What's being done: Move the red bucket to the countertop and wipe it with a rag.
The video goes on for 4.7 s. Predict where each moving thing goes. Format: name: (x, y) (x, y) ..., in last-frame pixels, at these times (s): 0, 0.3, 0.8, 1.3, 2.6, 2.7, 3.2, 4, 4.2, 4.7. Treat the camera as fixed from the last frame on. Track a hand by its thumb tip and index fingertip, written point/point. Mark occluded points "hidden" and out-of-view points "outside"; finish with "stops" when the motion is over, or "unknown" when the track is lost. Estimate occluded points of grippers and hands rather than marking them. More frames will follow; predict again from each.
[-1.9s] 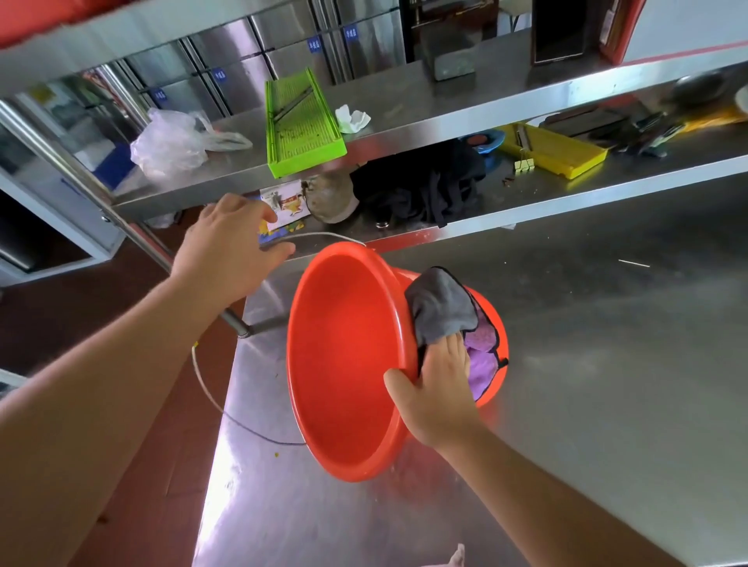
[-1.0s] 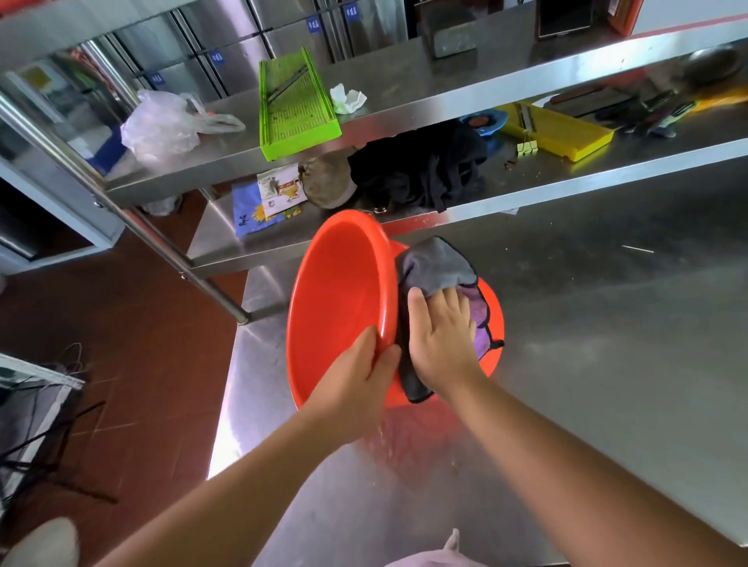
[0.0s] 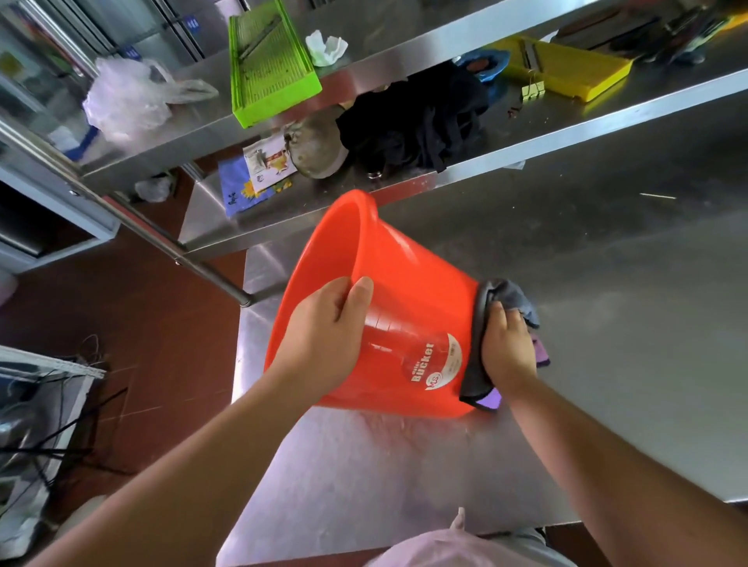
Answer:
red plastic bucket: (380, 318) (376, 315) (364, 313) (353, 305) (379, 334) (370, 331) (370, 333) (364, 320) (364, 310) (364, 329)
gray and purple rag: (499, 333) (449, 305) (468, 310) (468, 304) (404, 282) (415, 295) (486, 312) (419, 288) (428, 278) (470, 358)
left hand: (362, 276)/(351, 316) (356, 252)/(344, 293) (316, 230)/(332, 265) (325, 246)/(331, 249) (341, 248)/(362, 263) (335, 247)/(350, 270) (317, 241)/(339, 261) (336, 223)/(348, 242) (335, 279)/(342, 295) (313, 280)/(315, 313)
right hand: (504, 328)/(501, 313) (414, 299)/(411, 308) (453, 313)/(454, 322) (470, 279)/(471, 285) (363, 290)/(368, 308) (391, 304)/(395, 317) (477, 317)/(471, 315) (385, 298)/(390, 298) (401, 279)/(404, 289) (492, 335)/(489, 334)

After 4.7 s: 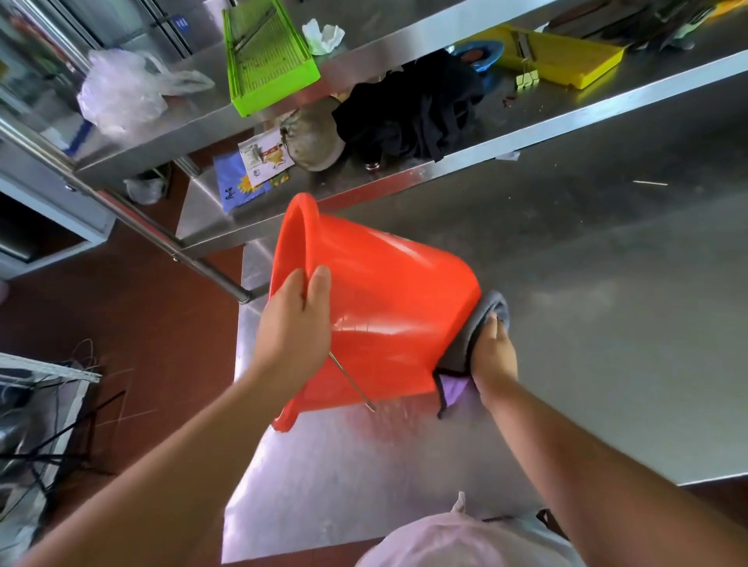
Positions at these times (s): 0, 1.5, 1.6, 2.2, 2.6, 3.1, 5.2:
red plastic bucket: (368, 313) (366, 326) (363, 315) (336, 297) (340, 301) (352, 299) (360, 379)
gray and purple rag: (471, 345) (474, 339) (471, 337) (403, 262) (392, 260) (457, 343) (424, 205)
left hand: (317, 265)/(319, 300) (328, 208)/(342, 225) (341, 218)/(353, 237) (316, 232)/(317, 263) (331, 218)/(331, 239) (327, 206)/(333, 238) (246, 378)/(262, 411)
right hand: (493, 321)/(489, 321) (482, 299)/(481, 304) (482, 301)/(483, 304) (359, 289)/(371, 281) (365, 276)/(365, 256) (474, 309)/(470, 319) (392, 139)/(401, 119)

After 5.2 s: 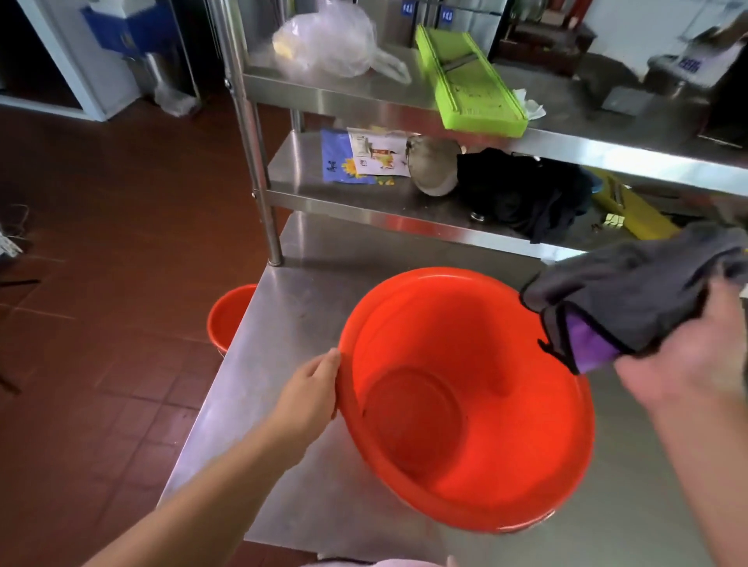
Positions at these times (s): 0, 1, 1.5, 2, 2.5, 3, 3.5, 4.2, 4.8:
red plastic bucket: (458, 400) (442, 395) (450, 394) (447, 401) (431, 398) (436, 402) (437, 394) (431, 399) (432, 402)
gray and purple rag: (631, 292) (372, 286) (482, 304) (497, 319) (455, 296) (506, 334) (533, 371) (455, 299) (538, 418)
left hand: (336, 348)/(342, 386) (329, 306)/(343, 340) (330, 308)/(333, 346) (329, 312)/(329, 327) (397, 264)/(373, 283) (397, 269)/(371, 293) (372, 272)/(356, 301) (385, 271)/(365, 284) (379, 277)/(362, 288)
right hand: (661, 237)/(639, 220) (374, 300)/(381, 275) (475, 294)/(496, 278) (494, 303)/(511, 299) (448, 285)/(435, 254) (497, 315)/(518, 309) (533, 350)/(552, 348) (449, 289)/(458, 268) (537, 402)/(564, 400)

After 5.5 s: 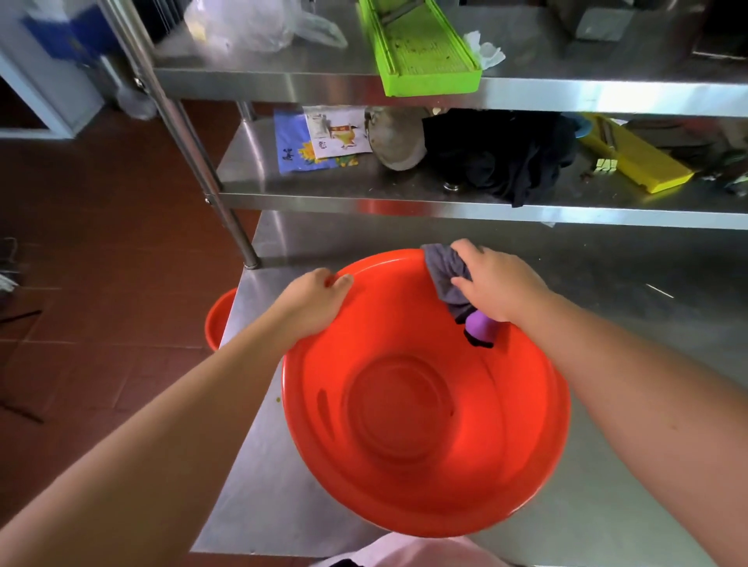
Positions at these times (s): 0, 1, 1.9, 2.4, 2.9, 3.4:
red plastic bucket: (422, 395) (421, 386) (433, 418) (433, 416) (445, 409) (453, 389)
gray and purple rag: (458, 290) (531, 369) (546, 404) (562, 478) (443, 431) (356, 459)
left hand: (345, 272)/(332, 299) (324, 294)/(324, 319) (334, 293)/(322, 338) (337, 289)/(320, 331) (295, 378)/(319, 394) (297, 365)/(318, 404)
right hand: (454, 280)/(461, 256) (538, 366)/(554, 332) (549, 414)/(573, 360) (573, 462)/(557, 416) (442, 400)/(419, 398) (350, 434)/(334, 429)

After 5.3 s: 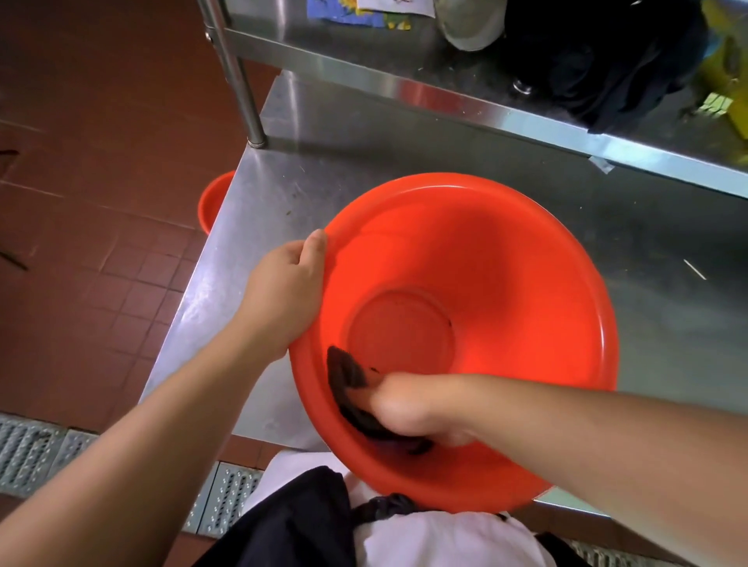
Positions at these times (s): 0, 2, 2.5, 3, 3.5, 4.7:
red plastic bucket: (449, 341) (467, 351) (472, 343) (471, 340) (475, 328) (464, 319)
gray and purple rag: (365, 407) (471, 388) (365, 310) (410, 412) (446, 395) (373, 363)
left hand: (313, 224)/(317, 266) (346, 224)/(346, 267) (357, 219)/(353, 257) (355, 214)/(351, 251) (372, 180)/(350, 229) (315, 251)/(338, 290)
right hand: (340, 383)/(333, 384) (458, 413)/(461, 412) (356, 300)/(352, 303) (406, 399)/(401, 374) (450, 398)/(463, 410) (367, 345)/(371, 378)

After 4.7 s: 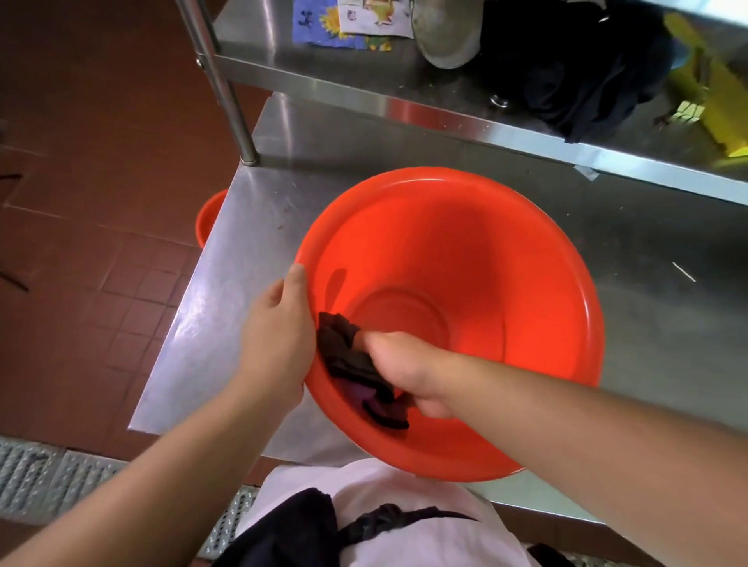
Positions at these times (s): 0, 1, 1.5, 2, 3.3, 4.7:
red plastic bucket: (444, 325) (411, 338) (413, 342) (418, 349) (425, 348) (430, 345)
gray and purple rag: (356, 371) (488, 302) (391, 229) (401, 447) hidden (356, 412)
left hand: (296, 263)/(320, 300) (307, 218)/(317, 201) (316, 213)/(327, 198) (325, 218)/(333, 205) (329, 220)/(342, 205) (335, 221)/(345, 204)
right hand: (351, 354)/(354, 386) (504, 346)/(513, 317) (411, 227)/(387, 236) (394, 444)/(400, 447) unknown

